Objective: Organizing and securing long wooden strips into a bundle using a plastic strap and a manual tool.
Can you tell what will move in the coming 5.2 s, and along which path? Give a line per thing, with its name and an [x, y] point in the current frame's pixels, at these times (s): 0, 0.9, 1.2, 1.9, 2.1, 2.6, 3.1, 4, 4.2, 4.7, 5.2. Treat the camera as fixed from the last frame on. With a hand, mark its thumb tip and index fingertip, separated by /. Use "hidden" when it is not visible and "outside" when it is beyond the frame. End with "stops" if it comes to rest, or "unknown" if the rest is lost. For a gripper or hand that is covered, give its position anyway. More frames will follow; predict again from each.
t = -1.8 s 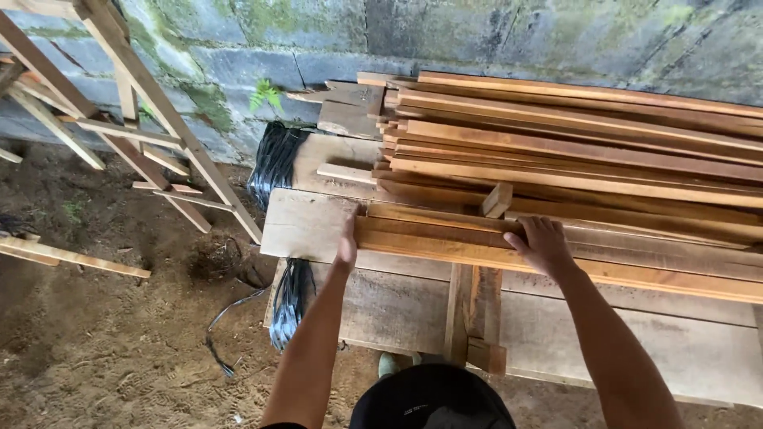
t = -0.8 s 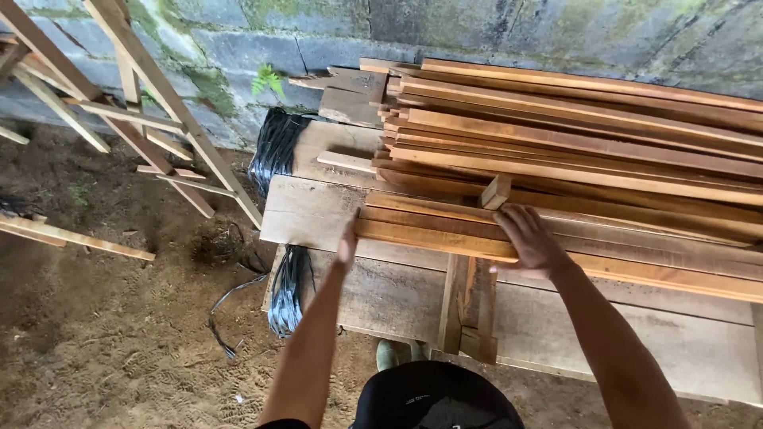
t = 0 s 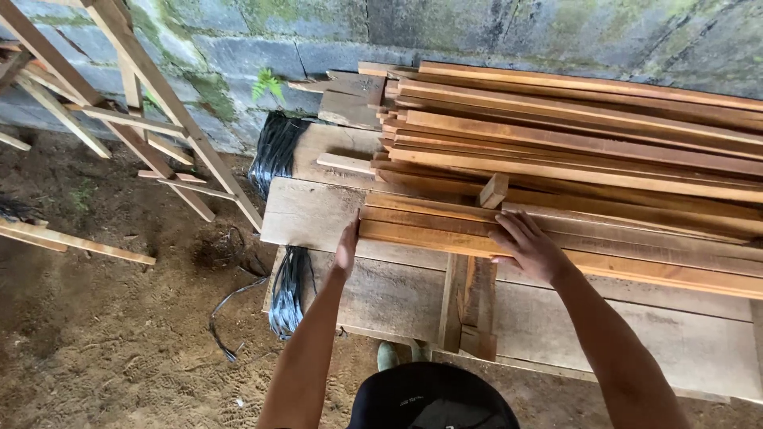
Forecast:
left hand: [348, 220]/[357, 212] [349, 214]/[359, 208] [366, 214]/[365, 221] [365, 214]/[361, 220] [364, 213]/[365, 218] [353, 214]/[366, 216] [356, 209]/[362, 210] [364, 206]/[369, 221] [361, 214]/[368, 215] [366, 203]/[376, 208] [359, 201]/[364, 191]
right hand: [495, 259]/[491, 232] [495, 239]/[497, 221] [511, 242]/[513, 225] [508, 243]/[510, 224] [505, 243]/[505, 224] [488, 238]/[488, 221] [495, 229]/[498, 215] [504, 225]/[515, 223] [508, 225]/[518, 222] [505, 229]/[522, 224] [483, 265]/[485, 218]

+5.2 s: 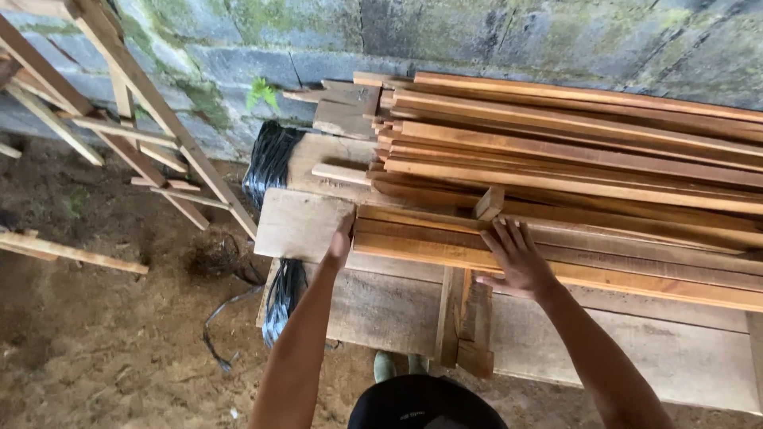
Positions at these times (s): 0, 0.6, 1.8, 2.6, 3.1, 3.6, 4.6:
stack of orange wooden strips: [578, 275] [577, 272] [565, 269] [522, 260] [538, 264] [572, 228] [572, 228]
stack of reddish-brown wooden strips: [578, 256] [577, 253] [563, 251] [521, 241] [538, 245] [575, 211] [575, 211]
stack of tan wooden strips: [572, 240] [570, 236] [563, 235] [537, 212] [554, 217] [580, 218] [580, 218]
left hand: [351, 214]/[356, 203] [342, 217]/[351, 209] [363, 221]/[362, 222] [368, 254]/[355, 225] [361, 244]/[355, 220] [361, 276]/[356, 254] [388, 350]/[383, 341]
right hand: [477, 278]/[479, 231] [476, 267]/[461, 244] [425, 262]/[421, 220] [395, 249]/[397, 217] [422, 259]/[424, 213] [405, 262]/[405, 229] [371, 316]/[371, 314]

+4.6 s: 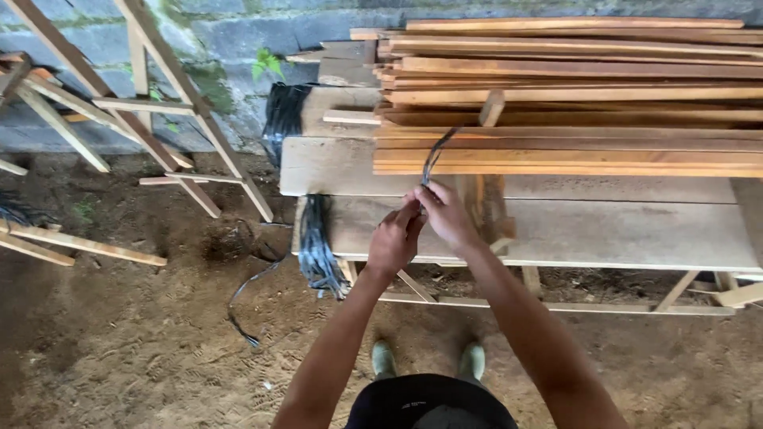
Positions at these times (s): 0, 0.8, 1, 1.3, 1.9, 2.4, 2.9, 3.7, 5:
stack of orange wooden strips: [560, 161] [560, 161] [560, 161] [560, 161] [560, 161] [560, 161] [570, 160] [601, 156] [622, 165]
stack of reddish-brown wooden strips: [560, 144] [560, 144] [560, 144] [560, 144] [560, 144] [560, 144] [574, 136] [624, 125] [646, 125]
black plastic strap: [423, 197] [570, 184] [548, 176] [512, 166] [372, 169] [365, 178] [358, 174] stops
left hand: [428, 217]/[422, 214] [549, 181]/[556, 193] [522, 172]/[532, 175] [485, 154]/[491, 162] [310, 157]/[310, 157] [361, 162]/[355, 152] [438, 188]/[435, 146] [515, 178]/[543, 130] [525, 161]/[556, 135]
right hand: [411, 189]/[408, 192] [553, 197]/[547, 205] [561, 190]/[562, 200] [492, 175]/[492, 183] [394, 174]/[400, 175] [401, 175]/[404, 168] [492, 177]/[495, 133] [630, 172]/[624, 123] [668, 178]/[665, 134]

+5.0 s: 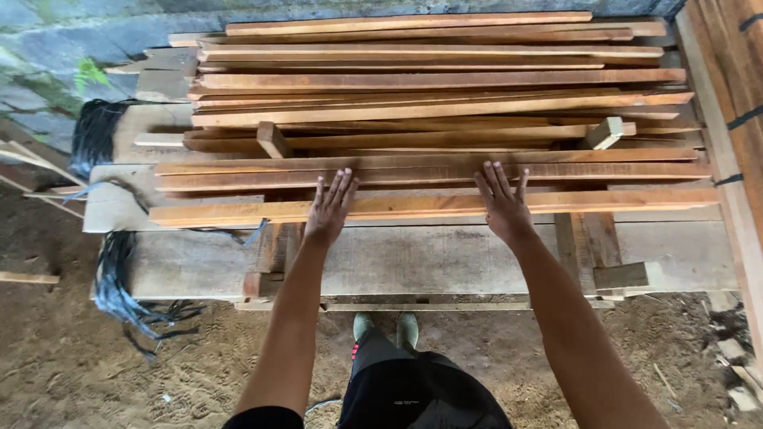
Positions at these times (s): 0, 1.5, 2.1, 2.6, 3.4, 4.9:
stack of orange wooden strips: [435, 206] [436, 255] [433, 247] [422, 242] [428, 235] [419, 251]
left hand: [338, 201]/[358, 177] [348, 245]/[355, 234] [339, 259]/[342, 242] [396, 250]/[398, 238] [328, 248]/[327, 232] [341, 166]/[341, 178]
right hand: [494, 215]/[477, 174] [502, 261]/[493, 232] [493, 262]/[492, 247] [418, 255]/[416, 239] [497, 251]/[497, 231] [510, 153]/[509, 172]

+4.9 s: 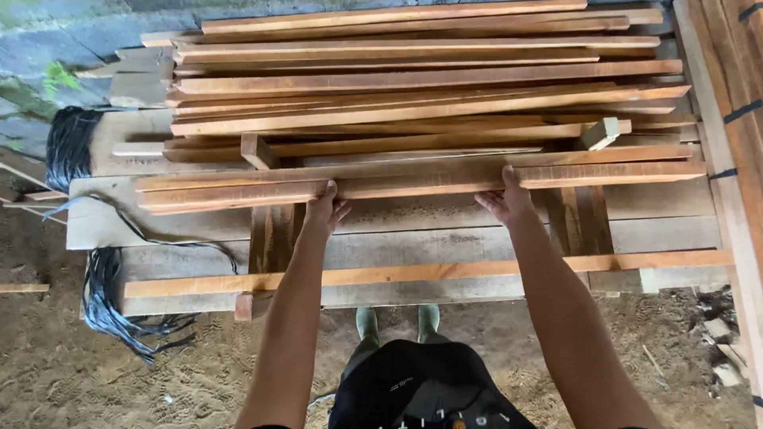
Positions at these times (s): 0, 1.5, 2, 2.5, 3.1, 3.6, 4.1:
stack of reddish-brown wooden strips: [423, 182] [409, 200] [410, 228] [411, 261] [419, 268] [421, 261] [420, 259]
left hand: [332, 182]/[332, 193] [340, 197]/[318, 205] [339, 227]/[320, 233] [345, 257]/[322, 266] [375, 298]/[352, 262] [356, 284]/[362, 251] [338, 289]/[334, 259]
right hand: [509, 165]/[507, 181] [465, 192]/[485, 188] [470, 221]/[489, 221] [484, 252]/[498, 253] [469, 294]/[478, 259] [492, 284]/[479, 248] [506, 285]/[501, 249]

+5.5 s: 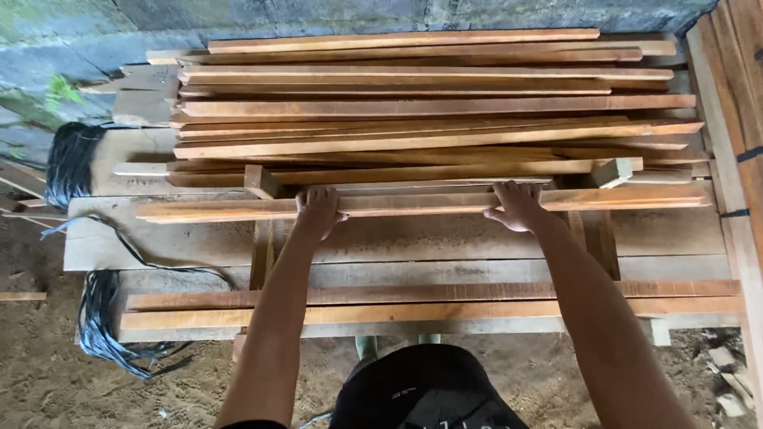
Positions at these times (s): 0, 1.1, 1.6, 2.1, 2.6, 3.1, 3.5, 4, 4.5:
stack of tan wooden strips: [422, 205] [417, 204] [417, 202] [417, 202] [421, 216] [420, 238] [428, 260] [426, 282] [429, 292]
left hand: [340, 216]/[331, 197] [354, 215]/[331, 195] [344, 199]/[335, 198] [346, 198]/[333, 199] [345, 212]/[332, 215] [348, 236]/[336, 230] [348, 259]/[338, 259] [350, 277]/[341, 281] [416, 283]/[406, 287]
right hand: [486, 213]/[493, 192] [470, 198]/[487, 195] [476, 194]/[491, 188] [479, 193]/[492, 192] [481, 205]/[497, 199] [486, 233]/[501, 230] [501, 254]/[511, 257] [500, 268]/[513, 273] [427, 288]/[444, 285]

